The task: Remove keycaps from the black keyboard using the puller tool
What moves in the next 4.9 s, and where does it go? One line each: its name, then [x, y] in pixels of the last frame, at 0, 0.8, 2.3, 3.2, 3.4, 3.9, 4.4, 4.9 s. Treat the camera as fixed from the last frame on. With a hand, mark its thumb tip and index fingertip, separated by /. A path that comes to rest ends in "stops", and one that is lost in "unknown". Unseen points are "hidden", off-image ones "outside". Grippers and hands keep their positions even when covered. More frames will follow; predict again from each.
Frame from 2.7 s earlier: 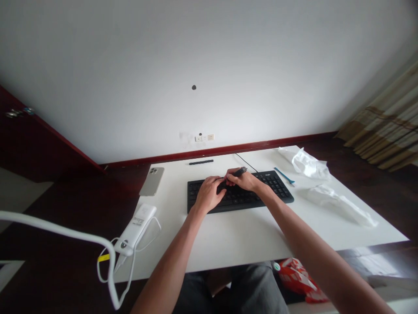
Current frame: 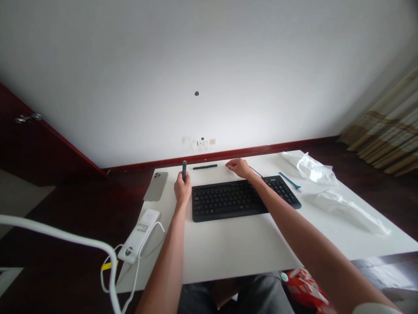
black keycap puller tool: [184, 171] [185, 171] [186, 171] [230, 186] [232, 185] [237, 185] [238, 183] [252, 173]
black keycap: [227, 167] [219, 165] stops
left hand: [188, 174]/[188, 174] [188, 175]/[189, 174] [188, 175]/[188, 173] [224, 190]/[227, 182] [226, 191]/[225, 179] [221, 192]/[224, 181] [227, 192]/[227, 179] [223, 188]/[222, 172]
right hand: [229, 167]/[226, 167] [223, 166]/[218, 163] [225, 165]/[221, 163] [234, 188]/[229, 178] [236, 182]/[232, 181] [233, 187]/[228, 187] [234, 183]/[230, 187] [244, 173]/[242, 172]

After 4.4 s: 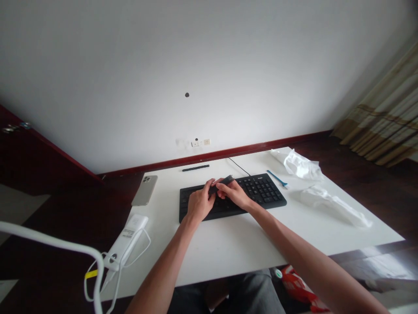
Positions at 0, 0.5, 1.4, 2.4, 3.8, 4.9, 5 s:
black keycap puller tool: [223, 183] [236, 173] stops
left hand: [213, 193]/[214, 180] [209, 189]/[207, 173] [217, 197]/[216, 186] [217, 197]/[215, 186] unknown
right hand: [217, 184]/[214, 188] [227, 173]/[226, 173] stops

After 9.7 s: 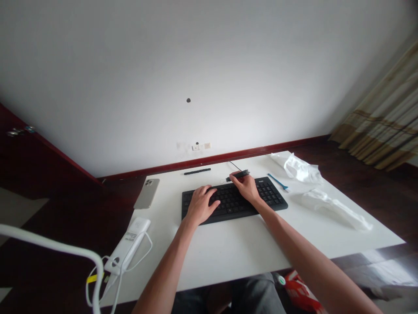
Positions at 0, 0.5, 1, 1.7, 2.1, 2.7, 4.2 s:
black keycap puller tool: [239, 175] [239, 175] [239, 175] [241, 174] [242, 173] [238, 176] [237, 188]
right hand: [232, 176]/[231, 178] [232, 176]/[231, 178] [232, 176]/[231, 178] [233, 174]/[232, 172] [236, 173]/[234, 177] [231, 177]/[231, 181] [228, 190]/[226, 188]

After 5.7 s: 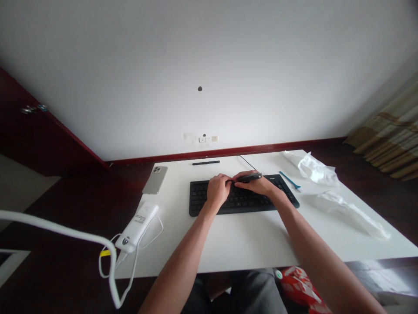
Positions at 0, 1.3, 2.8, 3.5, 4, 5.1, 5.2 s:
black keycap puller tool: [248, 178] [247, 165] [261, 166] [215, 166] [205, 163] stops
black keycap: hidden [234, 180] [246, 169] [242, 180] [233, 171] [221, 161] [221, 162]
left hand: [230, 182]/[233, 180] [231, 182]/[232, 181] [235, 183]/[234, 171] [215, 170]/[215, 172] [207, 167]/[208, 169] stops
right hand: [237, 183]/[234, 180] [237, 171]/[235, 174] [250, 160]/[248, 168] [236, 184]/[232, 179] [235, 173]/[233, 172] [224, 162]/[221, 160] [224, 162]/[221, 160]

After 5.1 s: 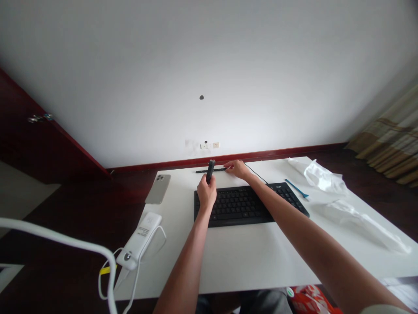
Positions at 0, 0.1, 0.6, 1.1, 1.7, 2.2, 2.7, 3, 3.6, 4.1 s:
black keycap puller tool: [210, 171] [210, 171] [225, 176] [245, 189] [247, 188] [256, 175] [262, 175] [250, 181] [248, 185] [249, 184]
left hand: [212, 175]/[213, 178] [212, 175]/[213, 178] [222, 182]/[222, 178] [236, 193]/[236, 188] [238, 193]/[240, 190] [232, 190]/[234, 183] [236, 193]/[236, 188] stops
right hand: [228, 170]/[224, 167] [228, 170]/[225, 167] [239, 186]/[235, 179] [242, 192]/[238, 190] [244, 189]/[242, 192] [254, 170]/[247, 174] [249, 172]/[252, 173] [243, 180]/[240, 175] stops

